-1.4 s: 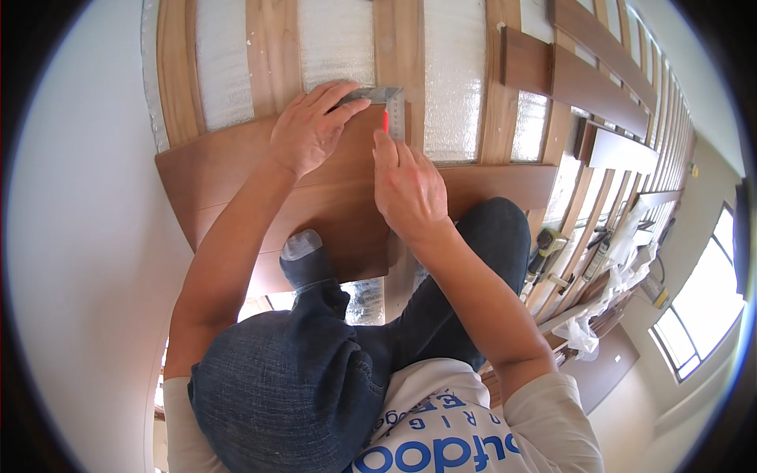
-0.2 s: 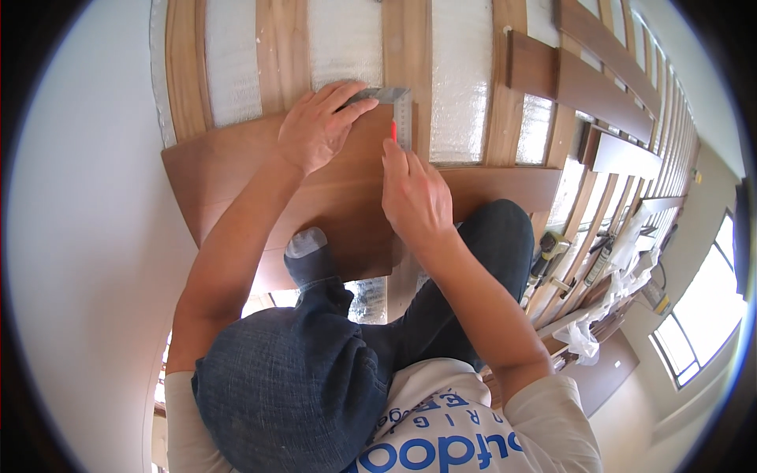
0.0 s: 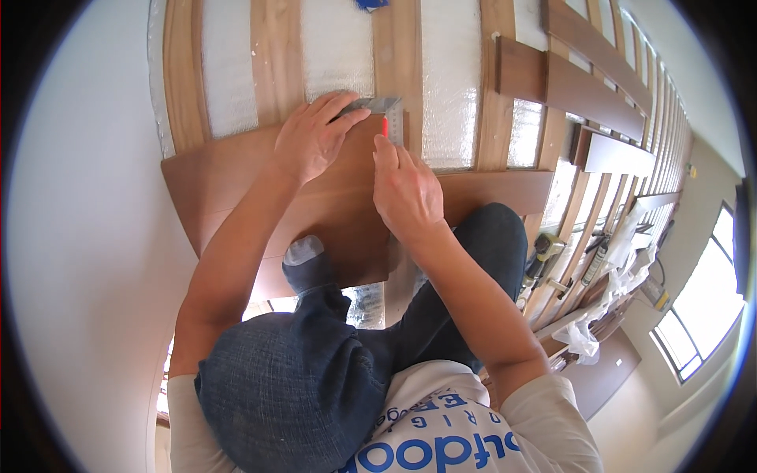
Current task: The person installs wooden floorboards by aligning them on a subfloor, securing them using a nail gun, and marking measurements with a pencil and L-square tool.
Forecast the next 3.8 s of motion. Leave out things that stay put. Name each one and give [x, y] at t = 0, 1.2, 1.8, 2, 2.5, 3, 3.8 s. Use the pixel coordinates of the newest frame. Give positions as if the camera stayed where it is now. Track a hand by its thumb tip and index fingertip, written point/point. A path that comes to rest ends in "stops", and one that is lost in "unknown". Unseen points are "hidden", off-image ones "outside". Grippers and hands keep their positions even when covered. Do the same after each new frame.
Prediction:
red pencil: [386, 128] [565, 195] [549, 176] [549, 176] [545, 171] [545, 175] [557, 175]
metal L-square: [394, 118] [334, 166] [336, 195] stops
long brown floorboard: [523, 71] [523, 71] [523, 71] [523, 71] [523, 71] [606, 104] [456, 66]
short brown floorboard: [588, 93] [588, 93] [588, 93] [594, 100] [601, 39] [569, 5] [569, 5]
left hand: [344, 127]/[362, 112] [268, 182]/[262, 156] [487, 97]/[513, 71] [543, 108]/[566, 72] [552, 33]/[577, 7] [540, 94]/[557, 52] [280, 110]/[306, 31]
right hand: [379, 160]/[382, 142] [539, 190]/[553, 183] [531, 167]/[541, 169] [529, 165]/[539, 167] [525, 167]/[536, 167] [527, 169]/[537, 169] [540, 167]/[547, 167]

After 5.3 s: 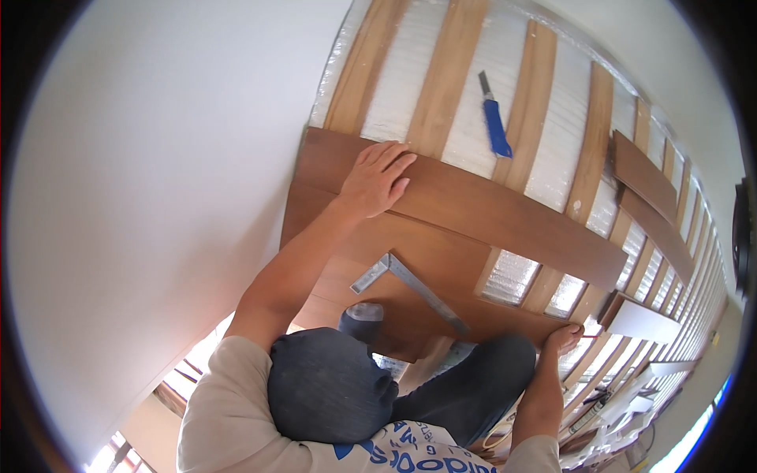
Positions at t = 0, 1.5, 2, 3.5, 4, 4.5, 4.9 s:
red pencil: [587, 337] [586, 336] [589, 339] hidden [543, 134] [456, 147] [452, 146]
long brown floorboard: [485, 210] [510, 222] [508, 221] [707, 281] [501, 165] [447, 196] [448, 193]
left hand: [405, 179]/[413, 157] [383, 171]/[394, 155] [408, 187]/[411, 145] [402, 224]/[398, 223] [376, 239]/[362, 250] [377, 243]/[361, 253] [380, 246]/[365, 255]

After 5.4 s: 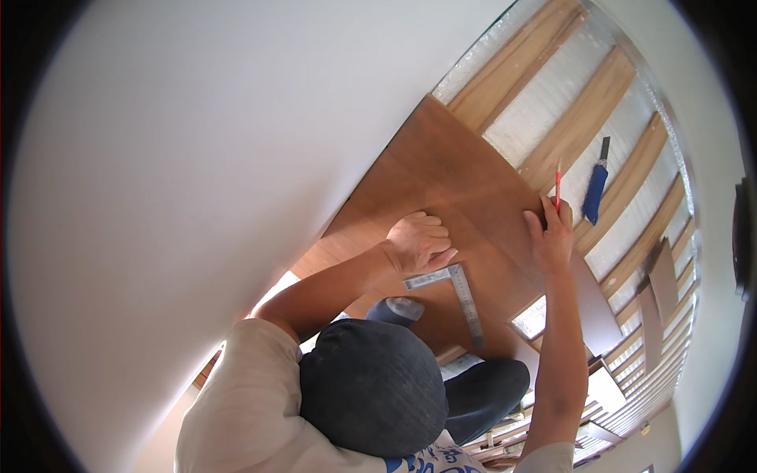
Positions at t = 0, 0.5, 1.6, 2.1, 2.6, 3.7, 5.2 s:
red pencil: [557, 189] [549, 198] [592, 264] [536, 398] [532, 373] [536, 382] [515, 441]
metal L-square: [464, 293] [464, 293] [464, 293] [464, 293] [464, 293] [462, 287] [592, 361]
long brown floorboard: [520, 219] [515, 211] [517, 234] [541, 235] stops
left hand: [452, 250]/[435, 252] [485, 228]/[481, 224] [488, 186]/[505, 159] [382, 234]/[400, 211] [366, 266]/[373, 238] [415, 258]/[410, 230] [603, 328]/[613, 312]
right hand: [527, 213]/[541, 192] [520, 211]/[542, 191] [566, 275]/[584, 263] [521, 397]/[528, 389] [511, 382]/[520, 375] [510, 390]/[522, 384] [498, 444]/[507, 442]

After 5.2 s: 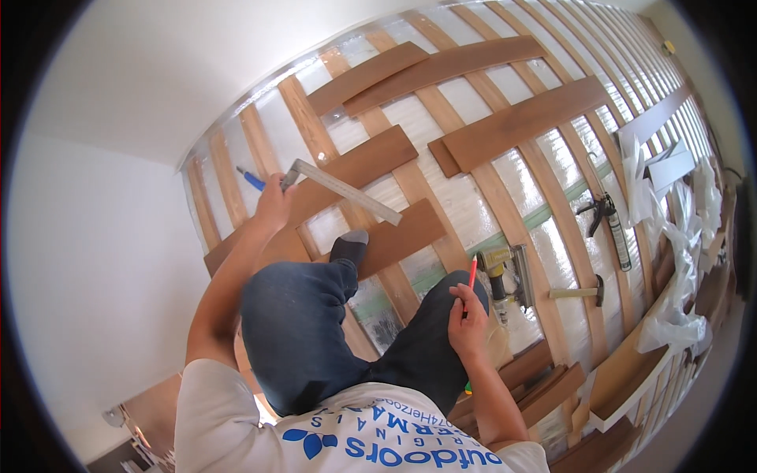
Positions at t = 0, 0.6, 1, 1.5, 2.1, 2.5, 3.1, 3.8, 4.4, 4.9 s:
red pencil: [472, 273] [481, 251] [481, 250] [483, 250] [495, 254] [494, 250] [491, 245] [482, 246] stops
metal L-square: [335, 184] [388, 159] [389, 163] [393, 163] [406, 155] [406, 155] [406, 155] [393, 159] stops
long brown floorboard: [325, 189] [325, 189] [325, 189] [325, 189] [333, 222] [344, 228] [341, 230] [341, 198] stops
left hand: [293, 186]/[284, 178] [361, 147]/[358, 137] [362, 148]/[360, 138] [363, 149]/[366, 141] [276, 222]/[266, 209] [237, 258]/[225, 248] [236, 258]/[224, 246] [355, 153]/[350, 139] stops
right hand: [458, 299]/[460, 286] [466, 268]/[471, 258] [465, 267]/[469, 255] [466, 268]/[470, 255] [481, 274]/[486, 262] [489, 267]/[492, 253] [481, 267]/[486, 253] [467, 266]/[471, 253] stops

